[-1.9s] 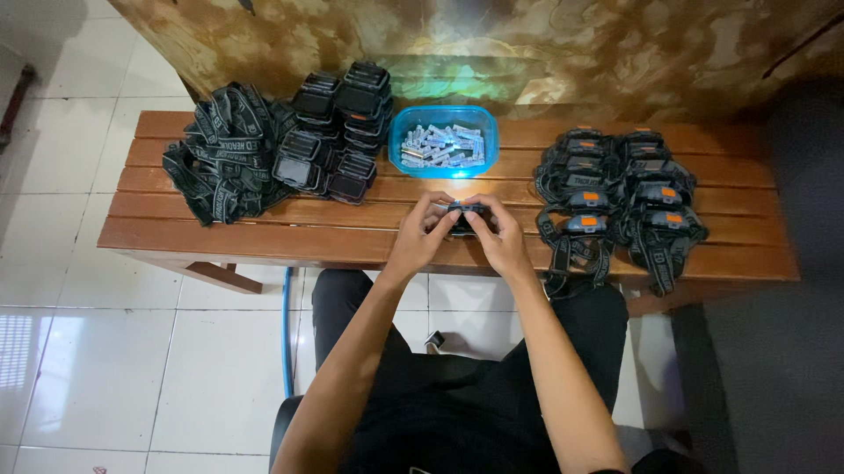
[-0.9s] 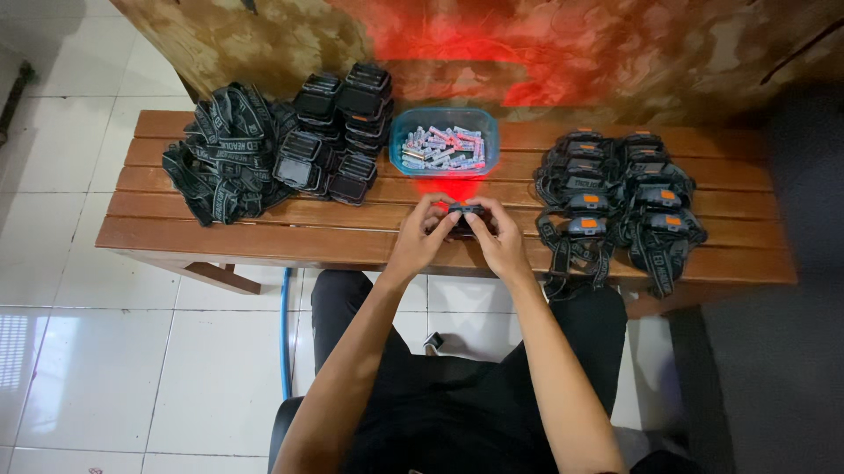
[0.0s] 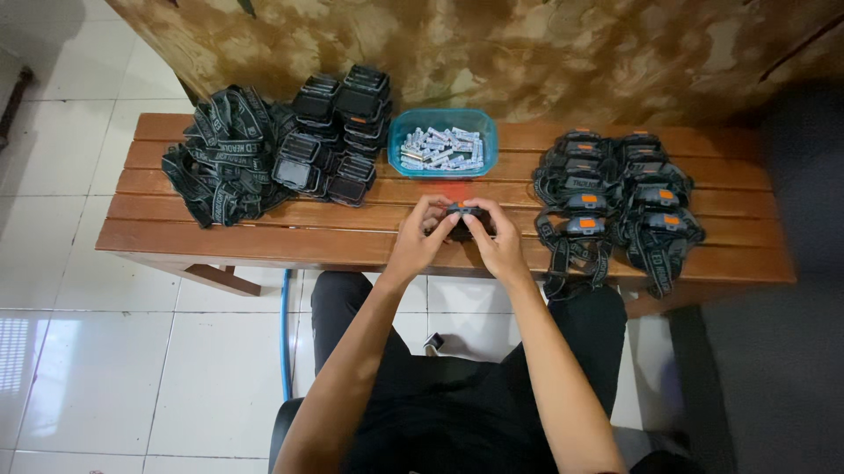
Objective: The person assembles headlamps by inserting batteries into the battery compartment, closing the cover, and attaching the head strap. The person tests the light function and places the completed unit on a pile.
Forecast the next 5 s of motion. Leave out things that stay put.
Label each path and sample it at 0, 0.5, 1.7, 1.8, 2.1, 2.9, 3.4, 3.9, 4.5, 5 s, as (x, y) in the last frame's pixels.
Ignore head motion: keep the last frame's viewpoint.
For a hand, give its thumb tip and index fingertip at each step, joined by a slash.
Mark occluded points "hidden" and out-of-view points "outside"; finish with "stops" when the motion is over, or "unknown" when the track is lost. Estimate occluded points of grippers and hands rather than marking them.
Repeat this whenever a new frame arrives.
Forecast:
dark gray elastic head strap with lettering: hidden hidden hidden hidden hidden hidden hidden hidden (201, 119) (400, 247)
left hand: (453, 216)/(449, 202) (452, 214)/(450, 203) (452, 215)/(445, 197) (451, 214)/(442, 193) (452, 220)/(440, 191) (448, 202)/(447, 213) (428, 202)/(435, 197) (287, 190)/(285, 184) (205, 105)/(198, 111) (401, 200)/(407, 193)
right hand: (467, 215)/(465, 202) (465, 217)/(464, 202) (465, 218)/(473, 188) (467, 217)/(479, 185) (471, 213)/(478, 194) (458, 233)/(467, 204) (462, 223)/(468, 203) (476, 214)/(479, 202) (479, 211)/(480, 206) (501, 218)/(505, 199)

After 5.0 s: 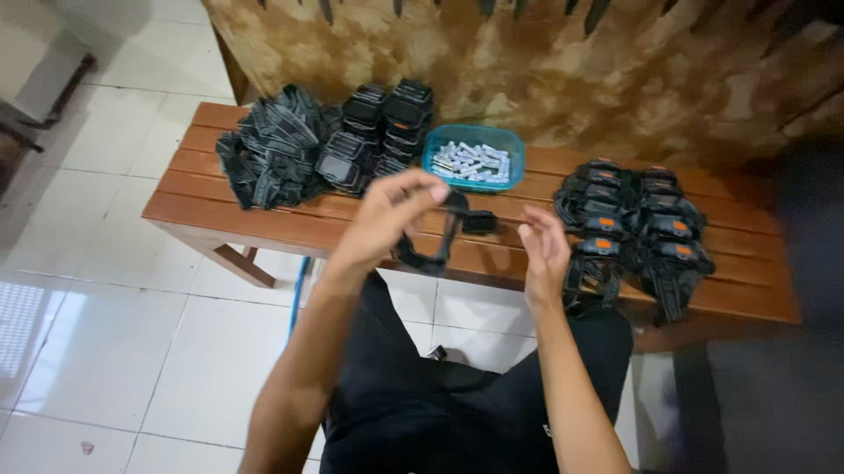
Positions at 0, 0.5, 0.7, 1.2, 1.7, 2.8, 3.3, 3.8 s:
dark gray elastic head strap with lettering: (434, 234) (496, 250) (494, 247) (478, 239) (471, 239) (473, 246) (470, 250) (479, 267)
left hand: (441, 191)/(446, 187) (477, 228)/(471, 217) (465, 248)/(456, 223) (441, 226)/(437, 212) (431, 224)/(424, 212) (440, 233)/(432, 218) (443, 231)/(440, 222) (496, 267)/(493, 236)
right hand: (524, 225)/(529, 209) (539, 252)/(542, 249) (524, 259)/(532, 239) (511, 247)/(521, 224) (501, 258)/(513, 236) (489, 263)/(495, 236) (486, 267)/(492, 243) (481, 280)/(488, 242)

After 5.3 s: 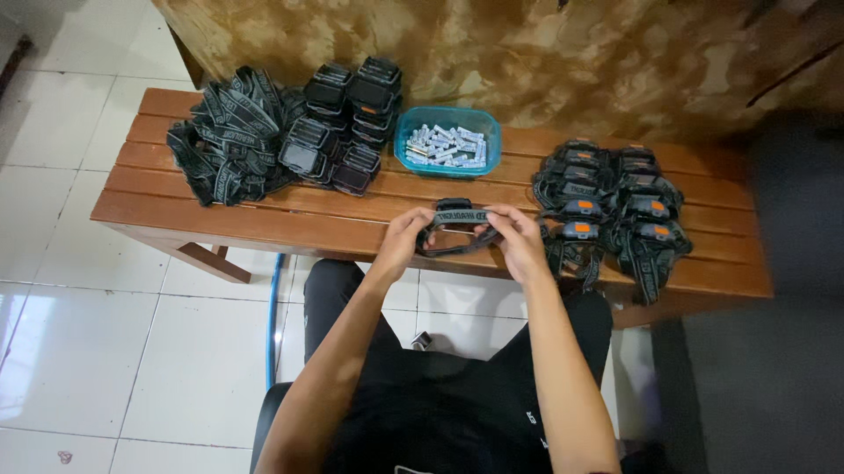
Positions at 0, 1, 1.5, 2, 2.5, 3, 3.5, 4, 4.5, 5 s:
dark gray elastic head strap with lettering: (459, 229) (460, 241) (461, 228) (451, 239) (466, 246) (462, 254) (453, 272) (440, 294) (455, 304) (444, 282)
left hand: (430, 216)/(438, 221) (451, 233)/(448, 226) (428, 210)/(432, 215) (433, 237)/(425, 218) (437, 239)/(433, 231) (447, 254)/(453, 221) (445, 259)/(444, 231) (417, 271)/(428, 252) (440, 291)/(437, 306) (394, 248)/(403, 263)
right hand: (486, 216)/(483, 208) (486, 225)/(489, 214) (481, 243)/(480, 219) (488, 236)/(486, 220) (499, 242)/(504, 223) (484, 260)/(488, 251) (458, 277)/(463, 272) (441, 297)/(441, 278) (470, 313)/(470, 286) (459, 306)/(464, 273)

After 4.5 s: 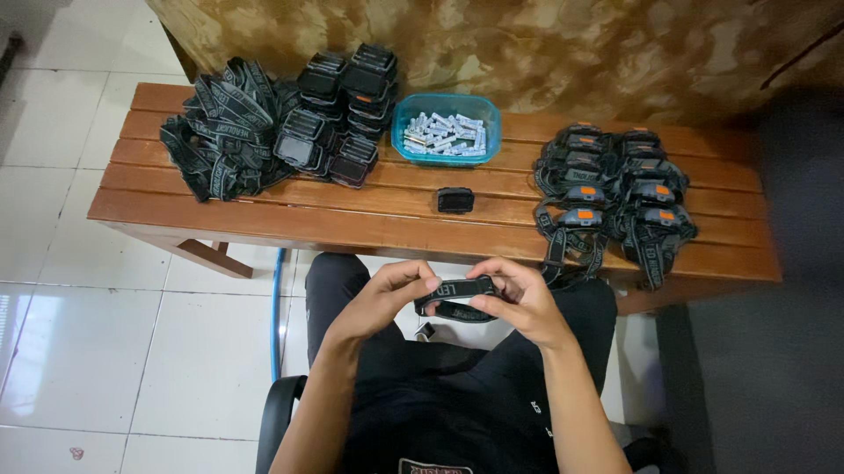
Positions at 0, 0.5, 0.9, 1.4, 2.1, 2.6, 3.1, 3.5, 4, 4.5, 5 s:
dark gray elastic head strap with lettering: (455, 296) (444, 273) (466, 271) (454, 267) (457, 258) (459, 226) (458, 228) (461, 227) stops
left hand: (439, 283)/(437, 299) (393, 240)/(401, 256) (447, 298)/(432, 278) (415, 243)/(406, 250) (463, 260)/(459, 245) (446, 219)/(441, 211) (456, 212)/(438, 184) (463, 222)/(455, 199) (466, 212)/(467, 187) (457, 211)/(462, 191) (460, 217)/(465, 197)
right hand: (471, 304)/(470, 278) (460, 298)/(464, 265) (500, 273)/(506, 256) (474, 289)/(476, 275) (465, 274)/(459, 229) (476, 218)/(476, 197) (472, 210)/(474, 204) (472, 206)/(474, 202) (470, 206)/(470, 206) (472, 216)/(474, 215) (466, 218)/(471, 214)

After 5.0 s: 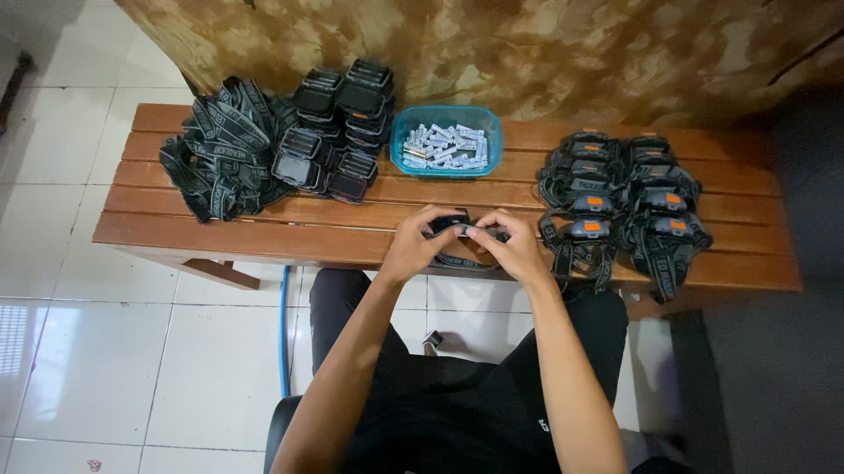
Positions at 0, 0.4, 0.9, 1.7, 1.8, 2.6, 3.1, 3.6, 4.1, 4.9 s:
left hand: (461, 233)/(466, 213) (463, 235)/(464, 222) (464, 226)/(464, 223) (463, 229)/(462, 224) (461, 225)/(462, 223) (459, 230)/(457, 226) (456, 220)/(454, 229) (457, 220)/(454, 229) (465, 235)/(461, 225) (450, 218)/(452, 222)

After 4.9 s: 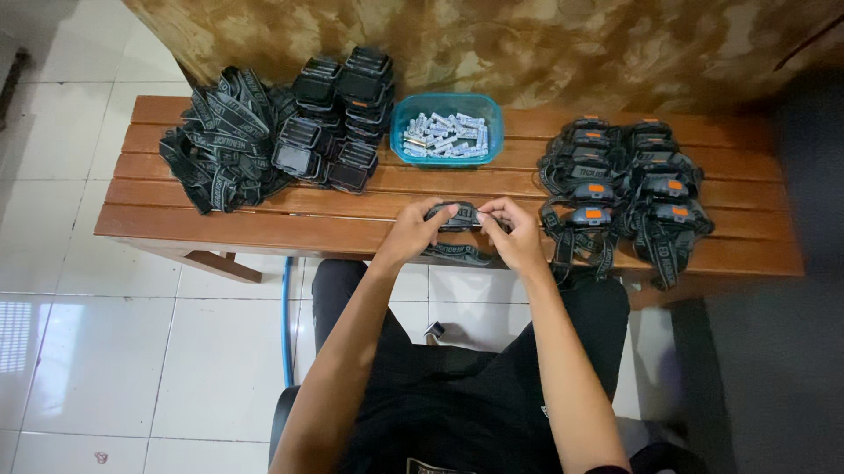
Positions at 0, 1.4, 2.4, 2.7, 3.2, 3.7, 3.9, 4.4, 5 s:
black headlamp body with orange button: (456, 215) (468, 208) (479, 210) (479, 209) (482, 212) (482, 217) (480, 218) (480, 218) (496, 205)
dark gray elastic head strap with lettering: (459, 240) (459, 229) (454, 231) (453, 231) (455, 234) (457, 237) (457, 237) (456, 236) (458, 221)
left hand: (453, 207)/(454, 212) (450, 206)/(453, 202) (459, 220)/(460, 206) (458, 220)/(456, 209) (461, 214)/(463, 216) (462, 211)/(463, 214) (456, 203)/(460, 209) (457, 206)/(456, 207) (433, 205)/(430, 189)
right hand: (480, 218)/(481, 210) (471, 201)/(467, 191) (473, 205)/(473, 211) (474, 202)/(476, 208) (468, 214)/(477, 213) (470, 219)/(481, 217) (470, 211)/(476, 217) (477, 206)/(478, 211) (495, 202)/(504, 196)

